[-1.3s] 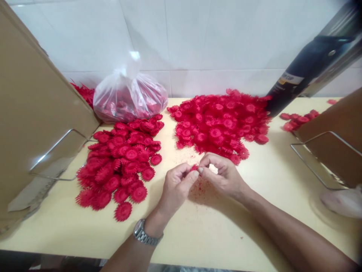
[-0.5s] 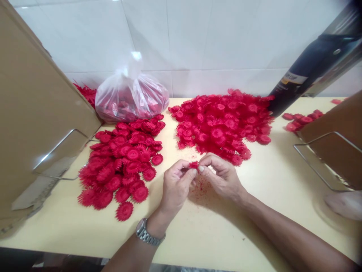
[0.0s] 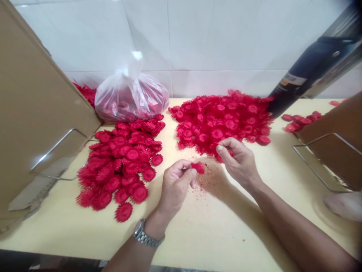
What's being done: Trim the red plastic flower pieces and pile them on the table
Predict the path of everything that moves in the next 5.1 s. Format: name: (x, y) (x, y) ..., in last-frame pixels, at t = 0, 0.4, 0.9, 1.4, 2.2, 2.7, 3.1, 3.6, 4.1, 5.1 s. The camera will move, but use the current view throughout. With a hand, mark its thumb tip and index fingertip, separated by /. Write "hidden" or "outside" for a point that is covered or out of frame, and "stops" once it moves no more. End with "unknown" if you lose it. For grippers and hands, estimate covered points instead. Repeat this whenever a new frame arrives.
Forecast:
stack of red plastic flower pieces: hidden hidden hidden hidden (115, 214) (149, 198) hidden hidden hidden (187, 185)
left hand: (194, 170)/(191, 173) (202, 132)/(199, 126) (127, 168)/(137, 165) (122, 206)/(128, 194) (117, 217)/(119, 206) (141, 180)/(156, 182) (157, 163)/(170, 187) (170, 145)/(166, 129) (183, 147)/(186, 127) (173, 140)/(178, 121)
right hand: (221, 147)/(221, 151) (240, 116)/(234, 113) (217, 152)/(210, 152) (142, 165)/(136, 163) (143, 145)/(145, 146) (162, 184)/(152, 185) (186, 166)/(180, 165) (171, 150)/(164, 137) (192, 141)/(183, 131) (189, 164)/(180, 132)

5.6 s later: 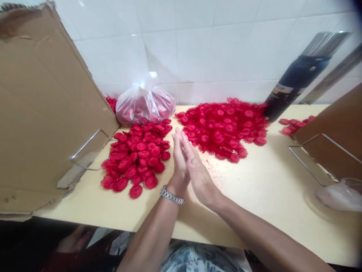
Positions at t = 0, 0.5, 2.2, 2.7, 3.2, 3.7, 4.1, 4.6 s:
stack of red plastic flower pieces: hidden hidden (202, 169) (197, 166) (193, 167) hidden hidden hidden
left hand: (180, 136)/(185, 123) (180, 139)/(191, 127) (200, 157)/(208, 160) (192, 153)/(203, 159) (189, 155)/(198, 159) (186, 147)/(188, 138) (186, 139)/(202, 132) (181, 135)/(189, 125)
right hand: (191, 143)/(186, 127) (191, 139)/(188, 127) (312, 183)/(301, 172) (207, 188)/(196, 175) (202, 189)/(191, 180) (183, 146)/(176, 135) (193, 133)/(185, 125) (192, 141)/(187, 124)

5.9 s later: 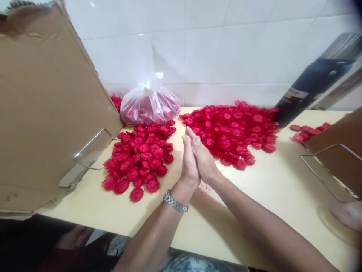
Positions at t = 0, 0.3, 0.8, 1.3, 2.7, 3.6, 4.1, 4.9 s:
right hand: (197, 135)/(189, 127) (196, 143)/(187, 132) (195, 141)/(186, 132) (195, 136)/(189, 127) (203, 163)/(198, 165) (232, 131)/(230, 132) (200, 166)/(202, 164) (237, 139)/(231, 134)

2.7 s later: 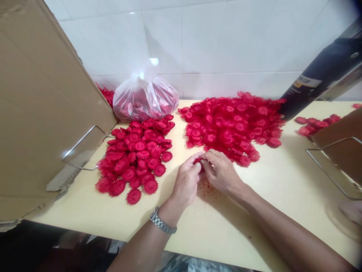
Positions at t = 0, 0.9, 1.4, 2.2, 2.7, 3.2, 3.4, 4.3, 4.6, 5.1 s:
left hand: (204, 163)/(206, 153) (198, 161)/(200, 154) (205, 165)/(211, 158) (202, 166)/(205, 163) (206, 166)/(211, 160) (200, 168)/(205, 161) (199, 166)/(203, 161) (201, 167)/(205, 156) (204, 166)/(209, 157) (204, 166)/(209, 159)
right hand: (204, 161)/(198, 163) (235, 125)/(233, 127) (200, 165)/(202, 163) (240, 135)/(233, 128) (203, 164)/(203, 165) (208, 158)/(202, 160) (211, 154)/(206, 154) (210, 152)/(208, 147) (202, 163)/(198, 163) (200, 164)/(199, 163)

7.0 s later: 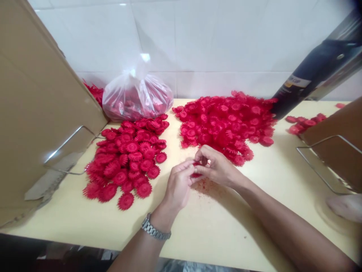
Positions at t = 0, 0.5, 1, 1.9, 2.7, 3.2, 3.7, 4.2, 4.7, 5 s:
left hand: (198, 166)/(204, 162) (197, 165)/(202, 158) (198, 165)/(199, 156) (197, 163)/(194, 170) (197, 163)/(192, 175) (199, 164)/(193, 170) (201, 166)/(196, 172) (195, 161)/(191, 164) (193, 159)/(197, 153) (195, 161)/(200, 161)
right hand: (194, 168)/(197, 165) (197, 164)/(196, 163) (197, 161)/(198, 161) (201, 159)/(211, 169) (200, 159)/(206, 166) (202, 154)/(207, 166) (201, 157)/(207, 166) (199, 155)/(204, 165) (191, 163)/(193, 158) (193, 165)/(193, 165)

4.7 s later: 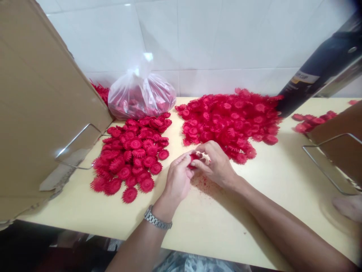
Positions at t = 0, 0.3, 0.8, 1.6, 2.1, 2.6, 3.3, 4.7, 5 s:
stack of red plastic flower pieces: (194, 160) (197, 162) (196, 165) (199, 163) (204, 165) (200, 164) (198, 165) (197, 163) (199, 166)
left hand: (194, 155)/(199, 150) (196, 157)/(201, 157) (197, 163)/(201, 161) (194, 157)/(202, 156) (201, 161)/(205, 162) (199, 161)/(202, 162) (197, 162)/(201, 160) (196, 161)/(199, 157) (201, 166)/(207, 157)
right hand: (193, 160)/(195, 154) (195, 162)/(195, 162) (199, 158)/(199, 164) (210, 155)/(208, 154) (206, 154)/(207, 159) (214, 152)/(212, 153) (211, 148)/(212, 153) (222, 138)/(220, 137) (200, 162)/(199, 168)

